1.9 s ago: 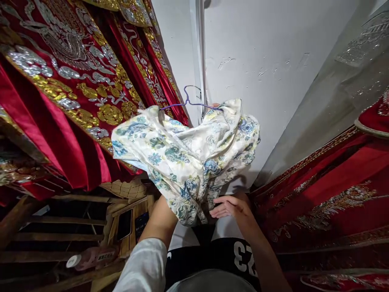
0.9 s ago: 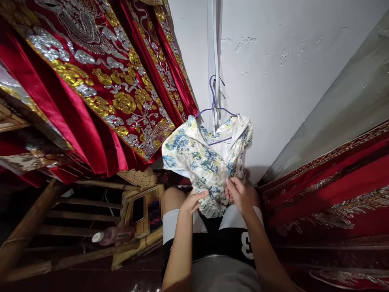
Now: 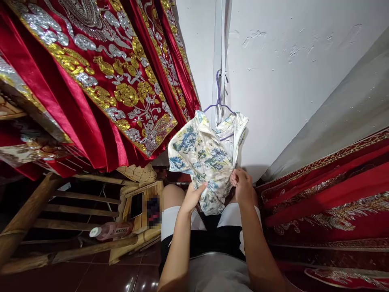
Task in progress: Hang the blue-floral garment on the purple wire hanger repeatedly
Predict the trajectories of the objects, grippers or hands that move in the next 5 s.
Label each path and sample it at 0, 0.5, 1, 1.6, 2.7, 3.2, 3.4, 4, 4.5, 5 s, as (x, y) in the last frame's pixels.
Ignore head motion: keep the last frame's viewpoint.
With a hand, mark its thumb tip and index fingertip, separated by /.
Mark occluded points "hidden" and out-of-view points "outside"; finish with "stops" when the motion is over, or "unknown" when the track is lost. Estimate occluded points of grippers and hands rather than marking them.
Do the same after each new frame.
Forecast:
blue-floral garment: (208, 162) (224, 153) (216, 150) (218, 152) (226, 152) (229, 180) (226, 197) (223, 177) (217, 176) (209, 172)
left hand: (206, 183)/(203, 176) (219, 180)/(219, 181) (218, 176)/(218, 179) (218, 126)/(219, 129) (192, 162)/(195, 161) (220, 168)/(223, 175) (237, 181)/(240, 186) (206, 186)/(206, 181) (197, 180)/(191, 187) (174, 174)/(180, 176)
right hand: (232, 169)/(235, 181) (216, 169)/(217, 178) (224, 117)/(222, 124) (221, 130)/(221, 140) (232, 168)/(232, 178) (234, 168)/(231, 180) (235, 163)/(218, 175) (221, 162)/(227, 159) (229, 138)/(221, 125) (235, 150)/(231, 151)

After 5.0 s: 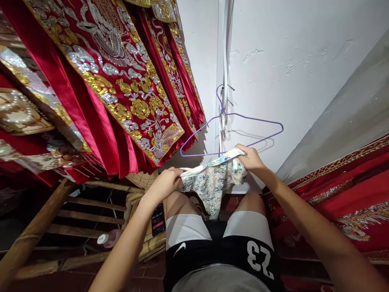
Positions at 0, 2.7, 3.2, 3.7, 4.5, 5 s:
blue-floral garment: (214, 178) (217, 156) (223, 158) (228, 159) (219, 163) (216, 167)
purple wire hanger: (225, 124) (200, 108) (227, 107) (254, 105) (228, 121) (228, 121)
left hand: (179, 180)/(185, 182) (165, 136)/(169, 136) unknown
right hand: (238, 156)/(235, 157) (263, 119)/(251, 122) (235, 163)/(233, 157) (287, 132)/(278, 140) (246, 182)/(248, 187) (232, 181)/(236, 195)

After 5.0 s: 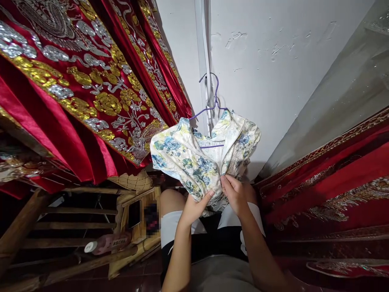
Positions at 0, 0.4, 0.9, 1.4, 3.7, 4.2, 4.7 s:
blue-floral garment: (205, 162) (204, 160) (205, 158) (215, 152) (216, 178) (224, 201) (214, 196)
left hand: (213, 192)/(208, 179) (211, 192)/(208, 182) (197, 185)/(181, 178) (211, 185)/(210, 181) (192, 168)/(192, 172) (224, 185)/(227, 187) (220, 187)/(216, 164)
right hand: (221, 176)/(226, 189) (216, 178)/(220, 187) (220, 182)/(223, 195) (209, 179)/(207, 189) (218, 183)/(224, 193) (224, 179)/(226, 183) (217, 178)/(213, 184)

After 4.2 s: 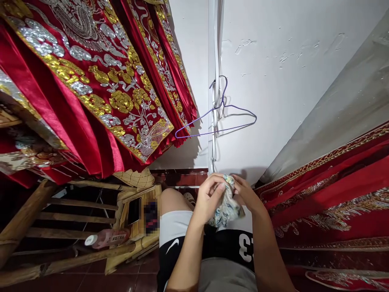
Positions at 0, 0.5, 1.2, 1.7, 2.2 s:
blue-floral garment: (226, 203) (216, 197) (204, 177) (212, 173) (212, 179)
left hand: (227, 186)/(229, 189) (223, 188)/(219, 166) (178, 183)/(173, 192) (172, 154)/(177, 150) (187, 132)/(195, 127)
right hand: (226, 181)/(228, 186) (220, 180)/(216, 185) (218, 141)/(216, 139) (242, 152)/(242, 157) (238, 156)/(232, 149)

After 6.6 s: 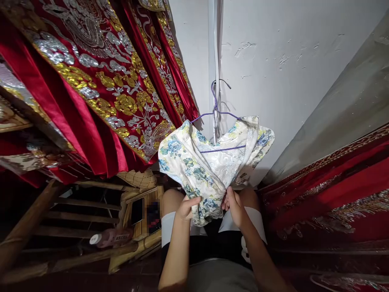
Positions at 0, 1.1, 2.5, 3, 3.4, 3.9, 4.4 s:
blue-floral garment: (211, 166) (217, 157) (216, 152) (223, 172) (222, 197) (225, 193) (207, 178)
left hand: (203, 195)/(203, 183) (222, 196)/(222, 201) (166, 133)/(167, 134) (194, 170)/(194, 174) (237, 198)/(239, 200) (214, 185)/(213, 191) (182, 174)/(178, 180)
right hand: (226, 187)/(223, 201) (219, 136)/(221, 144) (218, 163)/(218, 170) (229, 185)/(235, 195) unknown

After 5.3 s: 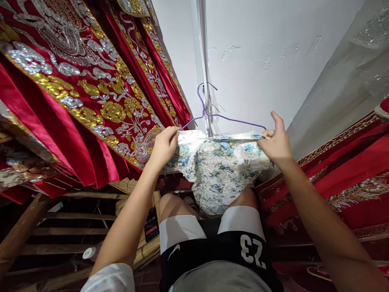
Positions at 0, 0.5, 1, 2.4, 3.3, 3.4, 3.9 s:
blue-floral garment: (219, 166) (224, 159) (219, 154) (200, 156) (207, 167) (205, 167) (205, 163)
purple wire hanger: (208, 118) (204, 116) (200, 108) (204, 105) (212, 119) stops
left hand: (178, 134)/(184, 133) (172, 130)/(172, 130) (171, 129)/(173, 131) (177, 163)/(179, 161) (210, 194)/(208, 182) (209, 193)/(206, 181) (200, 185)/(189, 177)

